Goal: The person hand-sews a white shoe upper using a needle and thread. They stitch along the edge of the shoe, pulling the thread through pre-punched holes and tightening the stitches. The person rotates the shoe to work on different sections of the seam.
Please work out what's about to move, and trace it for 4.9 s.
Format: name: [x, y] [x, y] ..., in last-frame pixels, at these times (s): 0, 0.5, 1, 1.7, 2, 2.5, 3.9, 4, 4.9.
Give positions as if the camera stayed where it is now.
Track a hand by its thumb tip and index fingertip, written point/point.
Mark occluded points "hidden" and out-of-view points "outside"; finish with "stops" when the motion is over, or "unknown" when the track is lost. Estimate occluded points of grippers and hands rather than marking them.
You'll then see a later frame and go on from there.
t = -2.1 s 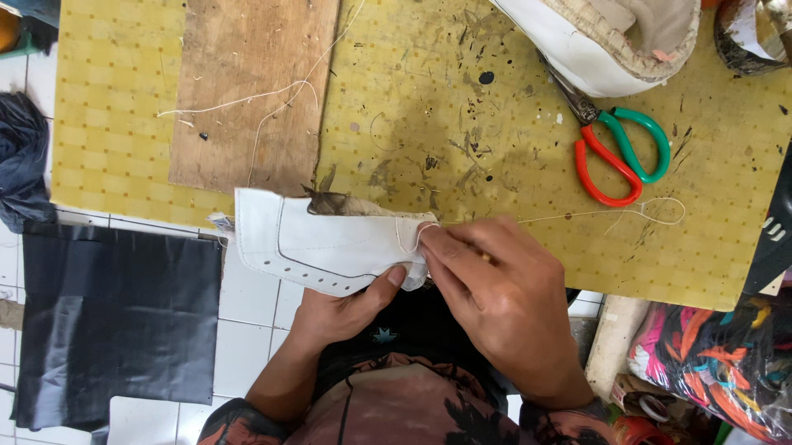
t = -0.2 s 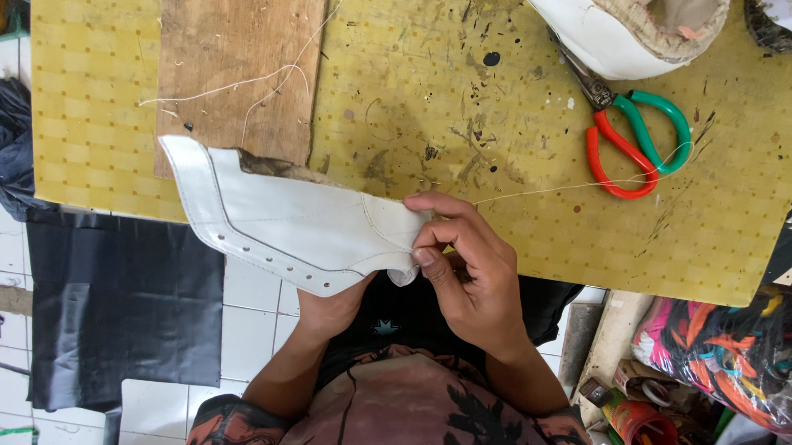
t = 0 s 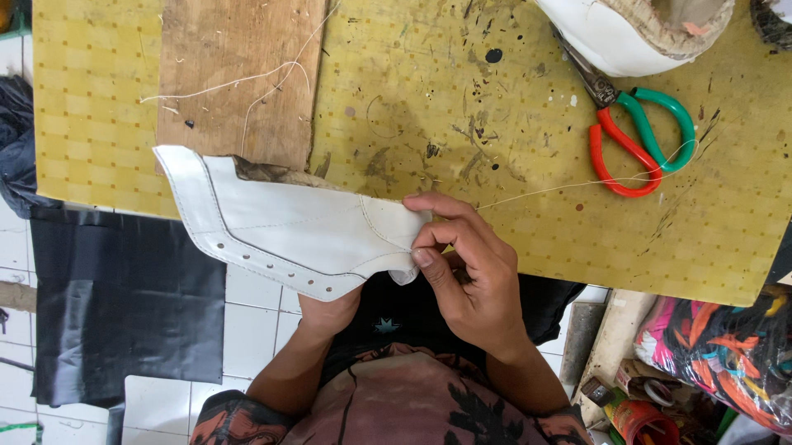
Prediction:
white shoe upper with eyelets: [301, 230] [298, 238] [298, 204] [313, 203] [306, 213] [305, 219] [306, 231] [307, 233] [332, 256]
white sewing thread: [520, 197] [517, 196] [522, 195] [557, 188] [511, 196] [512, 195] [508, 199] [509, 200] [515, 197]
left hand: [365, 266]/[347, 244] [366, 266]/[348, 245] [361, 267]/[330, 217] [365, 262]/[360, 232] [370, 267]/[363, 241] [392, 283]/[363, 238] [401, 288]/[378, 258] [406, 289]/[377, 262] [418, 294]/[355, 256]
right hand: [420, 250]/[417, 257] [416, 250]/[414, 255] [399, 241]/[382, 212] [444, 199]/[451, 166] [439, 285]/[424, 247] [423, 282]/[401, 258] [430, 287]/[402, 266] [430, 287]/[401, 267] [436, 292]/[412, 272]

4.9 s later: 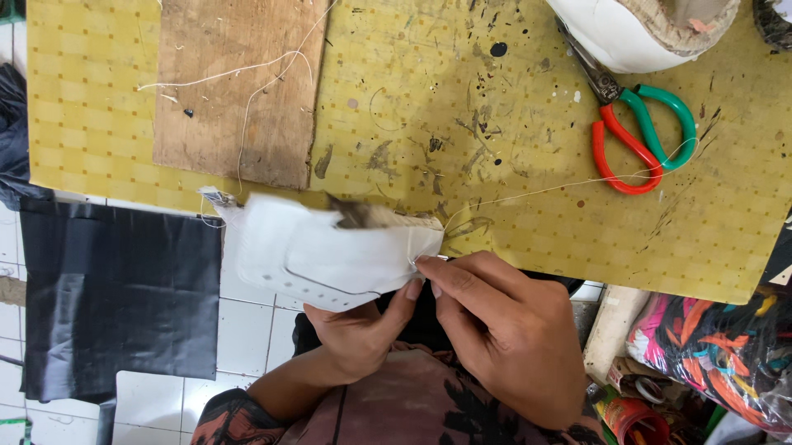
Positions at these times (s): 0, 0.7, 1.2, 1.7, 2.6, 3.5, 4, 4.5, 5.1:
white shoe upper with eyelets: [337, 252] [354, 243] [344, 234] [348, 217] [315, 219] [336, 236] [323, 219] [315, 223] [312, 231]
white sewing thread: [520, 195] [524, 195] [525, 196] [524, 194] [518, 199] [523, 199] [553, 205] [526, 196] [526, 200]
sewing awl needle with dark handle: hidden [483, 289] hidden hidden [454, 258] hidden hidden hidden [475, 269]
left hand: [421, 291]/[358, 253] [398, 293]/[380, 259] [351, 275]/[348, 242] [327, 263]/[357, 239] [397, 273]/[377, 231] [411, 280]/[412, 247] [393, 280]/[374, 231] [359, 280]/[373, 218] [381, 277]/[375, 246]
right hand: [443, 289]/[419, 268] [449, 272]/[435, 268] [442, 274]/[431, 266] [438, 267]/[433, 266] [451, 269]/[449, 274] [439, 255]/[437, 246] [708, 180]/[713, 164] [431, 255]/[427, 216] [417, 255]/[428, 249]

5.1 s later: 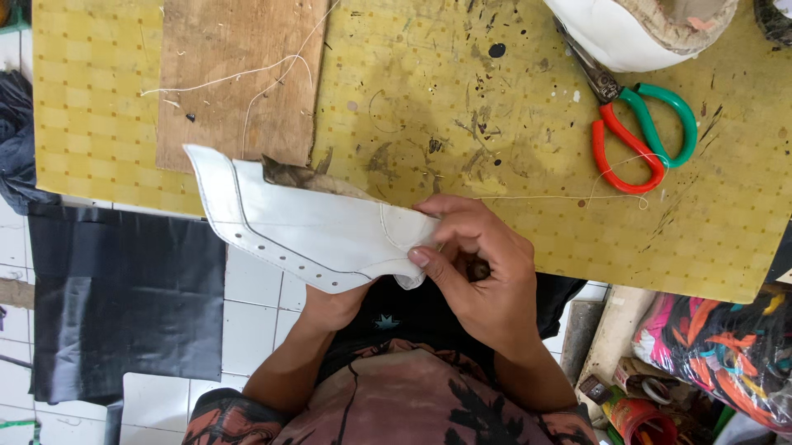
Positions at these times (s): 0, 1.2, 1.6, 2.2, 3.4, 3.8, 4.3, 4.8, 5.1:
white shoe upper with eyelets: [312, 230] [294, 246] [294, 249] [298, 230] [298, 257] [300, 260] [300, 263] [302, 269] [338, 281]
white sewing thread: [526, 198] [519, 198] [518, 199] [519, 197] [506, 195] [507, 197] [507, 196] [510, 195] [511, 190]
sewing awl needle with dark handle: [473, 266] [456, 267] [456, 268] [457, 268] hidden hidden hidden hidden hidden
left hand: [382, 275]/[376, 245] [369, 280]/[353, 245] [349, 264]/[337, 250] [383, 293]/[347, 243] [387, 286]/[369, 257] [384, 288]/[363, 252] [386, 288]/[364, 255] [391, 291]/[358, 256] [404, 293]/[381, 272]
right hand: [415, 252]/[427, 246] [417, 256]/[415, 260] [416, 256]/[414, 260] [416, 254]/[415, 257] [419, 281]/[398, 268] [415, 282]/[398, 263] [418, 284]/[399, 263] [427, 284]/[402, 261] [430, 283]/[412, 274]

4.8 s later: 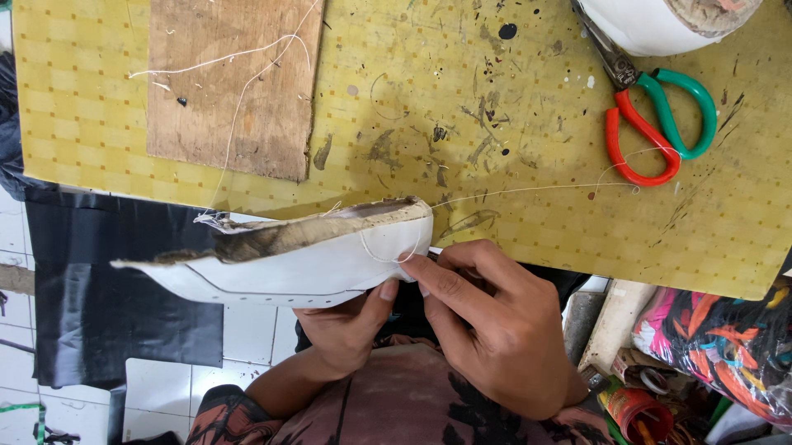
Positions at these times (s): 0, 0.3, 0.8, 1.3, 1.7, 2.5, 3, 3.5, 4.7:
white shoe upper with eyelets: [303, 266] [340, 277] [378, 264] [327, 258] [328, 248] [317, 227] [319, 215] [318, 207] [306, 227]
white sewing thread: [520, 189] [521, 183] [522, 186] [525, 188] [525, 187] [527, 185] [524, 206] [527, 202] [575, 214]
sewing awl needle with dark handle: hidden hidden hidden hidden hidden hidden [486, 280] [535, 300] hidden
left hand: [394, 287]/[361, 251] [407, 289]/[384, 266] [424, 285]/[414, 289] [377, 270]/[369, 249] [379, 281]/[362, 252] [389, 249]/[383, 234] [397, 252]/[382, 222] [388, 245]/[385, 228] [384, 269]/[337, 212]
right hand: [433, 283]/[408, 260] [437, 284]/[418, 274] [435, 277]/[430, 279] [443, 261]/[431, 266] [444, 254]/[434, 260] [425, 256]/[419, 254] [459, 281]/[455, 287] [462, 315]/[443, 269] [772, 225]/[791, 188]

